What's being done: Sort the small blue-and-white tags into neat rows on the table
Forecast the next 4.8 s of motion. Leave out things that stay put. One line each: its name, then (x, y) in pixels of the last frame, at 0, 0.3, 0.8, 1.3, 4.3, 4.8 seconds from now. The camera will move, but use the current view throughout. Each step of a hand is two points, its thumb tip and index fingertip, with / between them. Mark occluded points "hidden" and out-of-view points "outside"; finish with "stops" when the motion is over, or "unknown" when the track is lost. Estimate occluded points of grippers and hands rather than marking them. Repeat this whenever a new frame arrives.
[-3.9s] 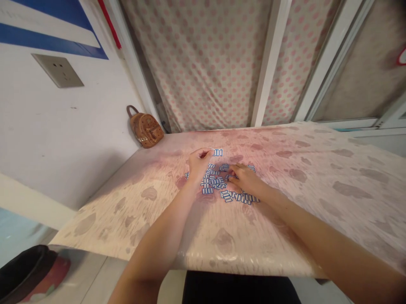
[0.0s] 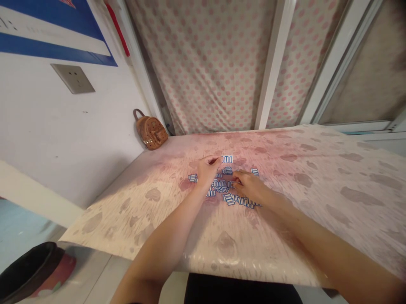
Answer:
stack of blue-and-white tags: (227, 159) (231, 163) (236, 165) (238, 166) (205, 152) (205, 152)
left hand: (223, 158)/(223, 158) (228, 161)/(228, 162) (235, 164)/(235, 166) (238, 165)/(237, 167) unknown
right hand: (235, 183)/(234, 183) (240, 168)/(239, 170) (242, 166)/(245, 170) (242, 166)/(244, 170) (247, 163)/(243, 164) (250, 162)/(245, 163)

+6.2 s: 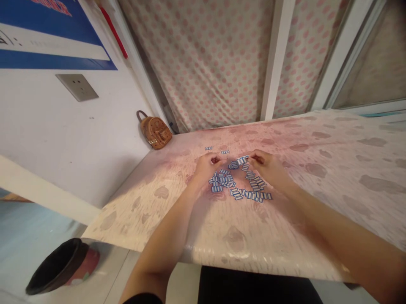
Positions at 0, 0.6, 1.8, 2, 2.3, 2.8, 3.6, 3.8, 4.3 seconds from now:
stack of blue-and-white tags: (242, 160) (247, 156) (244, 153) (245, 152) (245, 157) (245, 155) (243, 157) stops
left hand: (226, 162)/(222, 165) (222, 179)/(221, 173) (235, 157)/(231, 159) (242, 156)/(238, 158) (244, 163)/(242, 162) (239, 159)/(238, 161) stops

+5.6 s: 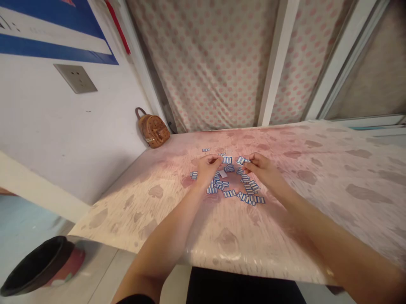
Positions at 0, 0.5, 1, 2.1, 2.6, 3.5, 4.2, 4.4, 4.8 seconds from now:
stack of blue-and-white tags: (227, 160) (229, 161) (231, 163) (238, 163) (238, 163) (216, 151) stops
left hand: (223, 158)/(224, 160) (225, 160)/(226, 161) (226, 160)/(227, 161) (236, 163)/(237, 164) (233, 161)/(234, 163) (212, 150)/(213, 151) (213, 152)/(215, 152) stops
right hand: (242, 163)/(245, 164) (247, 160)/(251, 167) (249, 160)/(250, 168) (241, 162)/(246, 167) (239, 167)/(241, 156) (229, 183)/(220, 180) (237, 173)/(230, 172) (238, 172)/(232, 173) (246, 167)/(242, 169)

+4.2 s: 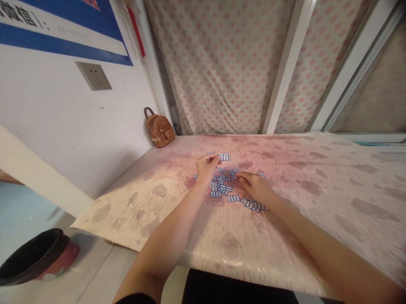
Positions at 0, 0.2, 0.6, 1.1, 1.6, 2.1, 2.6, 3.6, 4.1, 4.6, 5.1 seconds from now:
stack of blue-and-white tags: (224, 157) (224, 157) (224, 158) (223, 157) (222, 156) (222, 157) (225, 158) (240, 168) (240, 168) (235, 165) (224, 158)
left hand: (219, 156)/(221, 156) (220, 157)/(222, 157) (221, 156)/(222, 157) (220, 155)/(220, 156) (219, 154)/(218, 156) (219, 155)/(219, 157) (220, 157)/(222, 158) (236, 167)/(238, 167) (238, 168)/(239, 168) (230, 163)/(231, 164) (219, 158)/(221, 158)
right hand: (241, 179)/(234, 177) (243, 177)/(236, 178) (251, 173)/(247, 175) (248, 174)/(241, 175) (245, 177)/(237, 177) (246, 180)/(237, 180) (237, 180)/(236, 177) (247, 169)/(249, 173) (246, 169)/(248, 172) (248, 169)/(242, 163) (246, 175)/(241, 172)

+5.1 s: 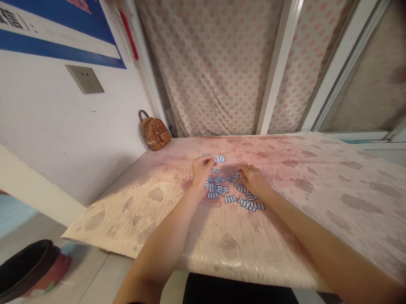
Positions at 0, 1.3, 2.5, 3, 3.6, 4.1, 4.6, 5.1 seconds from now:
stack of blue-and-white tags: (219, 159) (226, 164) (237, 168) (237, 169) (222, 160) stops
left hand: (215, 159)/(217, 159) (221, 163)/(223, 164) (233, 168)/(235, 169) (233, 167)/(234, 168) (218, 159)/(219, 159) stops
right hand: (242, 175)/(237, 173) (246, 166)/(243, 170) (239, 171)/(242, 177) (245, 167)/(247, 172) (246, 179)/(246, 180) (246, 196)/(249, 191) (248, 181)/(246, 180) (251, 180)/(245, 181)

